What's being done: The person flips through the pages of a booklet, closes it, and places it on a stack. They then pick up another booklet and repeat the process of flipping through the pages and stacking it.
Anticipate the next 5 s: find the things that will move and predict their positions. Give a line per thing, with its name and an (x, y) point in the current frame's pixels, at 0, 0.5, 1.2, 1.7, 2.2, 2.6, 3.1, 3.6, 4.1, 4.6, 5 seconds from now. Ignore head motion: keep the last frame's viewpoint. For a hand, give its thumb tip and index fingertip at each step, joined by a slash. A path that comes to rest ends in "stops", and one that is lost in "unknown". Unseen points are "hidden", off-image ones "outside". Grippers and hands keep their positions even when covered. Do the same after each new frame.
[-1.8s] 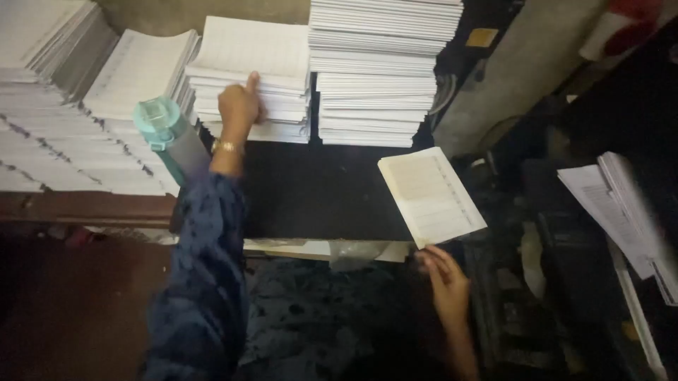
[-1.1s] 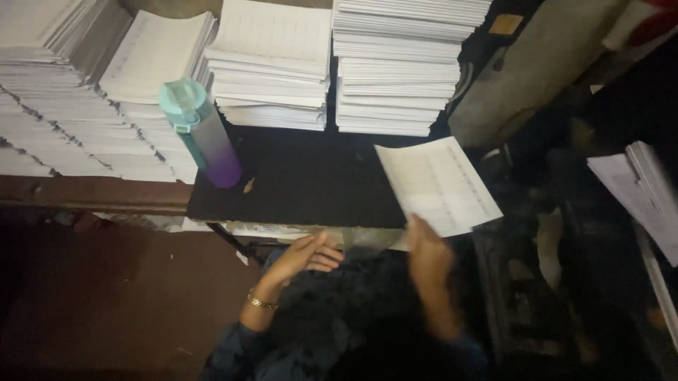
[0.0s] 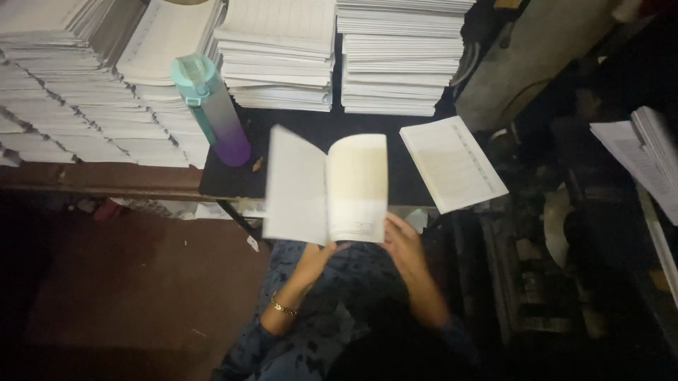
white printed paper booklet: (328, 190) (333, 198) (330, 199) (332, 200) (335, 204) (332, 203) (338, 201) (338, 202) (342, 203) (369, 209) (379, 141)
folded printed paper insert: (453, 164) (453, 161) (365, 203) (367, 192) hidden hidden hidden hidden hidden hidden hidden
folded printed paper insert: hidden hidden (455, 166) (455, 166) (455, 166) (455, 163) (373, 203) (373, 203) hidden hidden hidden
left hand: (355, 232)/(335, 221) (324, 214)/(318, 223) (327, 228)/(326, 231) (322, 221)/(323, 224) (324, 223)/(321, 223) (327, 220)/(323, 226) (342, 229)/(336, 232) (333, 226)/(329, 225) (341, 249)/(325, 237) (345, 224)/(346, 222) (333, 174)/(332, 153)
right hand: (384, 223)/(382, 213) (438, 195)/(444, 186) (399, 227)/(396, 221) (403, 211)/(396, 209) (428, 215)/(433, 208) (440, 200)/(447, 190) (336, 257)/(343, 234) (413, 217)/(411, 214) (403, 224)/(403, 202) (390, 225)/(398, 214) (397, 175)/(404, 165)

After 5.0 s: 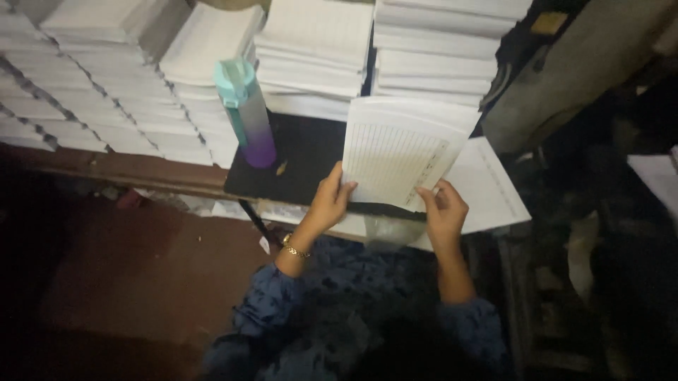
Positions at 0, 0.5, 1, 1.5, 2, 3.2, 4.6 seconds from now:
white printed paper booklet: (403, 153) (389, 162) (389, 158) (402, 155) (398, 161) (378, 171) (381, 165)
left hand: (355, 182)/(355, 161) (356, 168)/(346, 150) (356, 165)/(349, 146) (407, 174)/(383, 86) (397, 165)/(373, 95) (350, 192)/(345, 184) (353, 198)/(350, 189)
right hand: (418, 188)/(426, 179) (397, 189)/(407, 181) (397, 186)/(405, 174) (399, 185)/(404, 173) (394, 185)/(401, 177) (401, 181)/(406, 177) (398, 187)/(415, 161)

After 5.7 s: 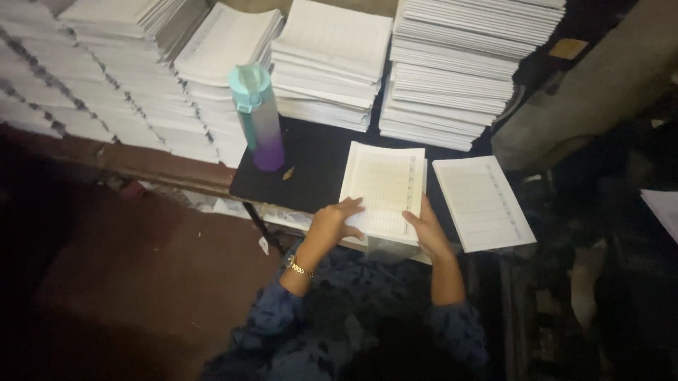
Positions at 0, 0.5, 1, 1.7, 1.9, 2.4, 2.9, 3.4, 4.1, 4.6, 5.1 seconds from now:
white printed paper booklet: (383, 190) (383, 192) (385, 190) (402, 189) (386, 193) stops
left hand: (363, 239)/(367, 210) (358, 220)/(355, 217) (356, 226)/(358, 196) (370, 244)/(359, 195) (367, 242)/(364, 205) (362, 224)/(364, 220) (359, 213)/(355, 216) (343, 215)/(346, 209) (371, 245)/(351, 190) (365, 230)/(365, 224) (341, 218)/(348, 209)
right hand: (400, 212)/(417, 187) (402, 210)/(417, 189) (401, 219)/(422, 190) (426, 211)/(444, 184) (402, 216)/(421, 190) (420, 202)/(421, 194) (402, 218)/(422, 193) (408, 216)/(425, 192) (406, 214)/(420, 191) (417, 202)/(416, 194) (404, 218)/(422, 192)

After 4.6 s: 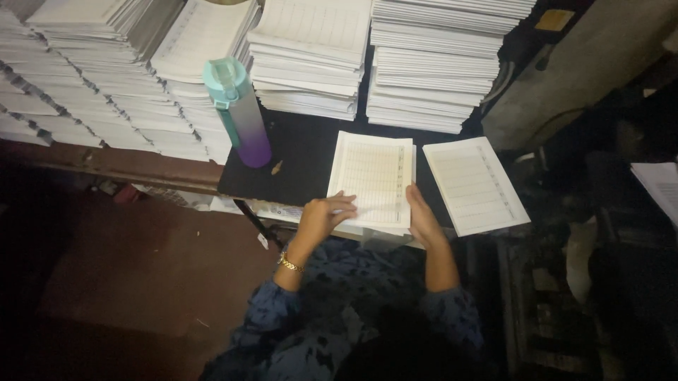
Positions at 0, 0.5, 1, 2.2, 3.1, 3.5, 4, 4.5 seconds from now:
white printed paper booklet: (372, 181) (374, 178) (417, 174) (374, 180) (429, 178) (376, 179) stops
left hand: (357, 217)/(357, 211) (333, 206)/(340, 197) (371, 240)/(364, 195) (355, 207)/(355, 207) (342, 210)/(352, 188) (366, 229)/(343, 178) (359, 222)/(358, 205) (356, 208)/(352, 206)
right hand: (407, 186)/(407, 178) (396, 203)/(413, 175) (452, 202)/(469, 171) (394, 206)/(413, 177) (467, 211)/(482, 178) (397, 202)/(413, 176) (410, 183)/(412, 172) (405, 183)/(411, 176)

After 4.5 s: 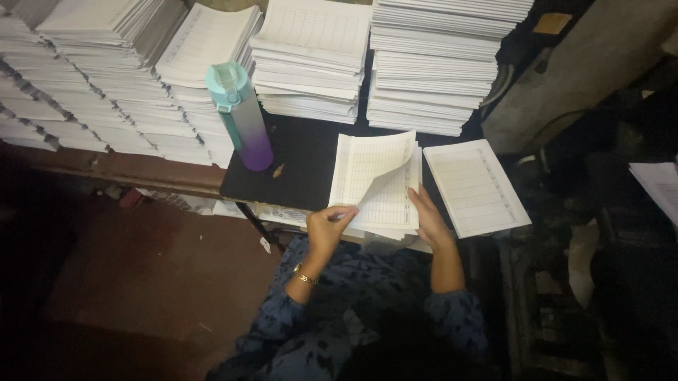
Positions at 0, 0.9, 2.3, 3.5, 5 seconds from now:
white printed paper booklet: (375, 182) (394, 181) (377, 183) (436, 173) (378, 183)
left hand: (359, 211)/(355, 209) (338, 205)/(342, 199) (359, 217)/(360, 212) (360, 226)/(366, 206) (361, 215)/(350, 205)
right hand: (407, 186)/(413, 179) (419, 204)/(436, 178) (407, 187)/(416, 177) (470, 201)/(490, 168) (419, 185)/(415, 177)

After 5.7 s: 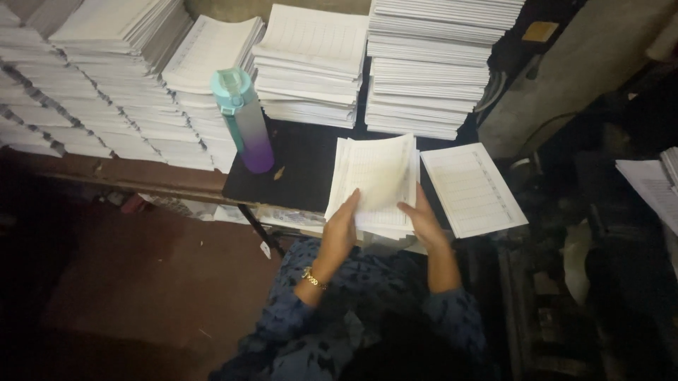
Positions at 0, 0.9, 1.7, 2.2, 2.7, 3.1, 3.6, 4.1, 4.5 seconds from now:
white printed paper booklet: (373, 183) (376, 184) (374, 183) (407, 179) (389, 179) (374, 184) (373, 188) (374, 186) (425, 175)
left hand: (353, 216)/(359, 192) (365, 236)/(365, 199) (358, 211)/(359, 208) (335, 211)/(341, 207) (378, 243)/(353, 188) (362, 229)/(363, 210) (353, 215)/(353, 207) (350, 212)/(355, 193) (347, 213)/(358, 193)
right hand: (396, 205)/(415, 180) (396, 204)/(413, 178) (412, 194)/(412, 179) (450, 203)/(466, 177) (412, 199)/(427, 174) (388, 207)/(408, 177) (412, 189)/(409, 178) (391, 207)/(411, 180) (460, 199)/(479, 166)

